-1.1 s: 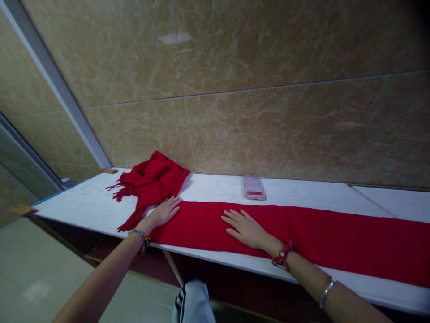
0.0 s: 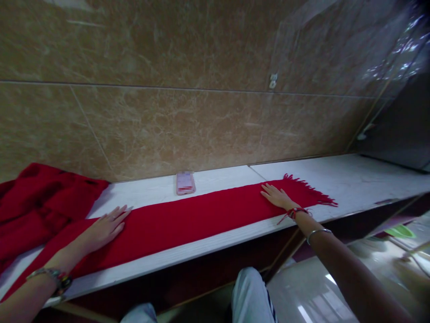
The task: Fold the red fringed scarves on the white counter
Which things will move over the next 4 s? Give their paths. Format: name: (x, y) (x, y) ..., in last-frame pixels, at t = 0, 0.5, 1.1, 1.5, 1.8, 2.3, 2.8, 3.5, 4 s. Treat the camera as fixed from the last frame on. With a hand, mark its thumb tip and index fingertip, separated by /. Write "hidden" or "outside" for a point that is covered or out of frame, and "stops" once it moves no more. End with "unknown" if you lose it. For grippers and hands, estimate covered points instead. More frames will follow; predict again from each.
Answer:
left hand: (126, 222)/(133, 213) (197, 217)/(200, 205) (198, 215)/(201, 203) (199, 215)/(202, 203) (200, 215)/(202, 203) (160, 224)/(166, 211) (106, 239)/(114, 224) (110, 231)/(112, 220) (116, 226)/(118, 216)
right hand: (263, 193)/(261, 186) (234, 202)/(232, 192) (281, 186)/(282, 182) (281, 182)/(281, 177) (244, 197)/(240, 190) (230, 200)/(226, 192) unknown

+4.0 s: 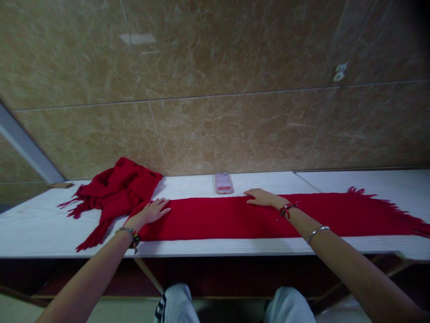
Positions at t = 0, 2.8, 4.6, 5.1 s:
red fringed scarf: (249, 217) (252, 210) (173, 210) (182, 219)
left hand: (168, 209)/(169, 202) (275, 233)/(280, 217) (106, 180)/(111, 178) (165, 210)/(166, 198)
right hand: (247, 203)/(242, 194) (330, 202)/(331, 197) (190, 180)/(188, 180) (198, 227)/(192, 206)

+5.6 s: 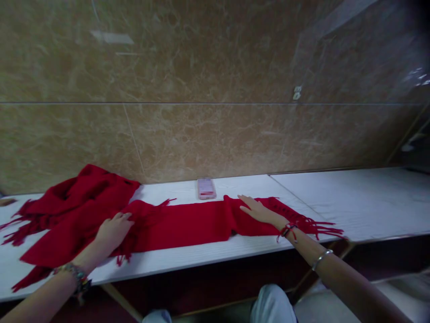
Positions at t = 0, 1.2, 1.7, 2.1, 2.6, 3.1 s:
red fringed scarf: (165, 226) (172, 224) (178, 220) (180, 221) (176, 223) (171, 223)
left hand: (124, 226)/(134, 225) (194, 214)/(194, 206) (224, 210)/(223, 202) stops
right hand: (239, 208)/(236, 197) (278, 195)/(268, 189) (247, 202)/(243, 195) (262, 192)/(258, 187) (255, 201)/(251, 194) (242, 209)/(238, 200)

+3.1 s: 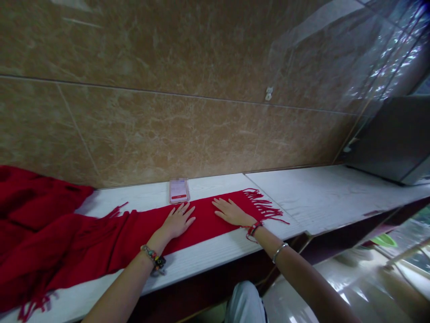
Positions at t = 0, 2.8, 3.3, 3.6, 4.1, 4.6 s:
red fringed scarf: (131, 239) (138, 245) (144, 243) (142, 242) (142, 241) (147, 241)
right hand: (216, 213)/(212, 203) (276, 212)/(271, 214) (275, 214)/(272, 218) (277, 216)/(273, 219) (279, 215)/(272, 215) (283, 216)/(274, 216)

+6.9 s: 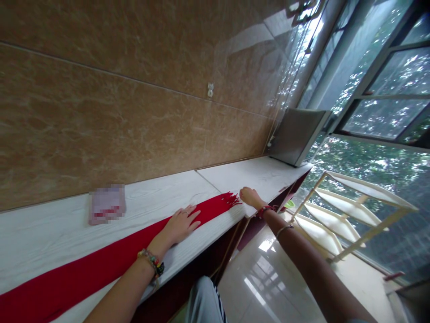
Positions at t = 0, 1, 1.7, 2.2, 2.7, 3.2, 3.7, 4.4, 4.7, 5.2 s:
red fringed scarf: (84, 274) outside (18, 298) (16, 296) (14, 293) (17, 293) (9, 293) outside outside outside
left hand: (199, 223)/(200, 213) (133, 251)/(143, 239) (118, 234)/(123, 228) (135, 242)/(144, 227) (119, 250)/(135, 236) (115, 255)/(128, 237) (122, 253)/(133, 234) (121, 257)/(130, 243) (112, 253)/(122, 249) (115, 249)/(124, 247)
right hand: (241, 194)/(240, 195) (177, 225)/(170, 217) (186, 203)/(183, 204) (172, 208)/(167, 200) (181, 206)/(175, 198) (187, 206)/(183, 198) (167, 218)/(158, 208) (165, 216)/(159, 208) (139, 244)/(130, 231) (141, 238)/(138, 239)

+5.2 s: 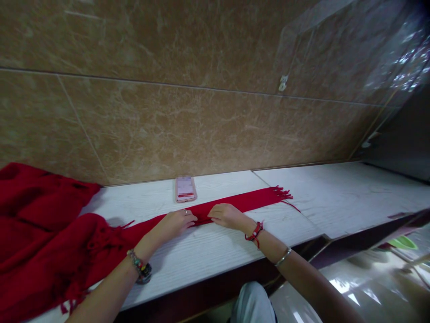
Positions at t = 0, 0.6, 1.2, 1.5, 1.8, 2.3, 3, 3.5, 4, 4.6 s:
red fringed scarf: (141, 233) (140, 237) (136, 235) (133, 236) (135, 236) (138, 234) (140, 230) (143, 229) (148, 225) (141, 230)
left hand: (195, 222)/(199, 223) (192, 226)/(197, 227) (185, 226)/(194, 228) (183, 232)/(197, 228) (193, 229)/(204, 221) (189, 227)/(196, 226) (191, 227)/(196, 213) (190, 227)/(195, 213) (189, 227)/(196, 213) (192, 231)/(197, 218)
right hand: (211, 220)/(208, 220) (213, 219)/(214, 221) (214, 219)/(212, 221) (216, 221)/(212, 223) (212, 222)/(206, 218) (213, 220)/(205, 211) (241, 204)/(233, 197) (215, 212)/(208, 200) (263, 198)/(256, 193) (213, 222)/(205, 210)

